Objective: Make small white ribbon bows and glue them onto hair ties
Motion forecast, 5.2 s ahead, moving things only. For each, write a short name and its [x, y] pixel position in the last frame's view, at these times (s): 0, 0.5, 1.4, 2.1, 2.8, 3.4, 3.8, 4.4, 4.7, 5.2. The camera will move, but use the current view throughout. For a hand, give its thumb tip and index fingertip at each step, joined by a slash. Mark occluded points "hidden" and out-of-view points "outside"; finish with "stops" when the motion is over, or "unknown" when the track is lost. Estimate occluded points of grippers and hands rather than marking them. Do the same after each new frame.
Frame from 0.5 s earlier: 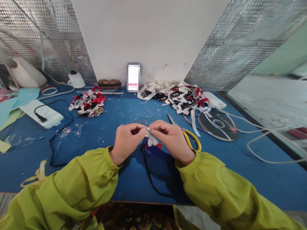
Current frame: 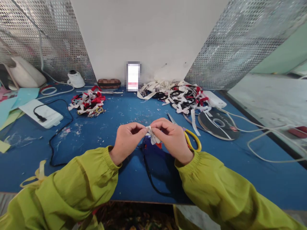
small white ribbon bow: [151, 134] [151, 134] [150, 134] [148, 128] [149, 126] [149, 130] [150, 130] [149, 131] stops
left hand: [149, 129]/[148, 132] [146, 129]/[148, 133] [145, 129]/[148, 132] [147, 124]/[146, 124] [147, 126]/[147, 127] [148, 127]/[149, 130] [148, 128]/[150, 131] [148, 128]/[148, 132] [145, 128]/[146, 132] [145, 130]/[146, 134]

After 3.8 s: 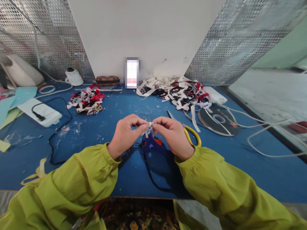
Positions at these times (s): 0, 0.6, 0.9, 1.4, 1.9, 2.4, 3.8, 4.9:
small white ribbon bow: [149, 127] [148, 128] [147, 129] [148, 131] [148, 129] [147, 127] [146, 126] [150, 136]
left hand: [147, 124]/[148, 127] [146, 125]/[147, 129] [144, 125]/[145, 129] [144, 127]/[144, 131] [144, 127]/[145, 129] [145, 126]/[143, 127] [149, 125]/[148, 127] [151, 138]/[147, 142]
right hand: [151, 124]/[153, 127] [151, 124]/[151, 128] [151, 126]/[151, 129] [150, 126]/[150, 129] [150, 126]/[150, 129] [151, 126]/[151, 129] [149, 127]/[150, 131] [152, 127]/[153, 136]

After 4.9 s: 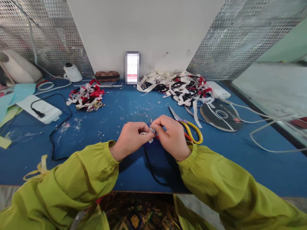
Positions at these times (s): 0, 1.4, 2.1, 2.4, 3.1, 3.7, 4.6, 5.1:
small white ribbon bow: [150, 132] [148, 131] [146, 130] [152, 124] [150, 126] stops
left hand: [152, 134]/[148, 138] [158, 137]/[152, 135] [157, 136]/[151, 138] [153, 120]/[152, 124] [148, 121]/[153, 124] [147, 123]/[154, 121] [147, 122]/[151, 124] [146, 122]/[149, 128]
right hand: [153, 123]/[154, 132] [154, 122]/[155, 129] [150, 126]/[152, 131] [156, 118]/[156, 121] [150, 122]/[152, 124] [150, 121]/[150, 124] [149, 121]/[153, 124] [147, 124]/[153, 125]

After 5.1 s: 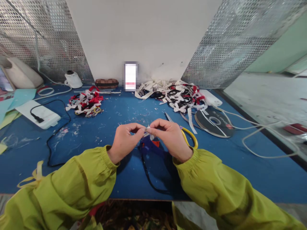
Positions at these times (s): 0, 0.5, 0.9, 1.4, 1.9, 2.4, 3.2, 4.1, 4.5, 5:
left hand: [144, 128]/[146, 134] [151, 130]/[148, 133] [150, 129]/[146, 135] [150, 136]/[147, 144] [150, 131]/[148, 133] [147, 131]/[145, 136] [148, 125]/[145, 131] [153, 134]/[150, 138] [153, 141]/[149, 146] [148, 124]/[148, 131]
right hand: [145, 130]/[150, 131] [147, 128]/[149, 130] [148, 124]/[147, 123] [147, 128]/[154, 135] [146, 126]/[149, 131] [146, 128]/[150, 132] [147, 126]/[150, 129] [152, 128]/[152, 133] [151, 134]/[149, 141] [148, 127]/[150, 129]

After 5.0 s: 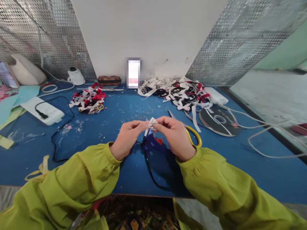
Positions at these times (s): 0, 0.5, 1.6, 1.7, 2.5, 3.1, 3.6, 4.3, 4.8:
small white ribbon bow: [150, 125] [151, 126] [150, 126] [150, 125] [149, 126] [147, 128] [151, 125] [151, 131] [152, 128]
left hand: [151, 121]/[152, 128] [156, 125]/[151, 130] [152, 122]/[147, 128] [152, 122]/[147, 127] [152, 122]/[148, 129] [151, 121]/[144, 131] [151, 117]/[151, 125] [157, 133]/[152, 137] [156, 123]/[152, 134]
right hand: [152, 124]/[154, 126] [153, 124]/[154, 127] [147, 126]/[152, 132] [148, 126]/[151, 127] [151, 127]/[153, 132] [150, 127]/[153, 132] [155, 122]/[156, 124] [156, 126]/[155, 131] [155, 122]/[156, 125]

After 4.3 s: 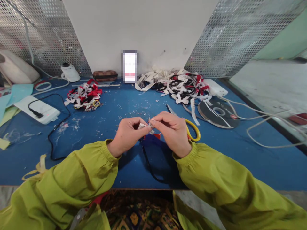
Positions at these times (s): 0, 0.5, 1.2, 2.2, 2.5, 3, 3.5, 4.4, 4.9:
small white ribbon bow: [148, 127] [149, 123] [145, 124] [146, 122] [148, 121] [147, 124] [147, 123] [151, 124] [147, 119]
left hand: [153, 128]/[149, 133] [152, 117]/[148, 129] [146, 118]/[145, 123] [148, 118]/[146, 124] [144, 111]/[148, 118] [144, 118]/[144, 125] [150, 117]/[147, 119] [154, 129]/[149, 138] [146, 116]/[144, 121]
right hand: [152, 121]/[151, 126] [152, 117]/[152, 120] [145, 121]/[150, 124] [146, 121]/[150, 124] [151, 117]/[152, 121] [144, 122]/[147, 124] [147, 119]/[149, 121] [151, 119]/[153, 123] [150, 115]/[151, 117]

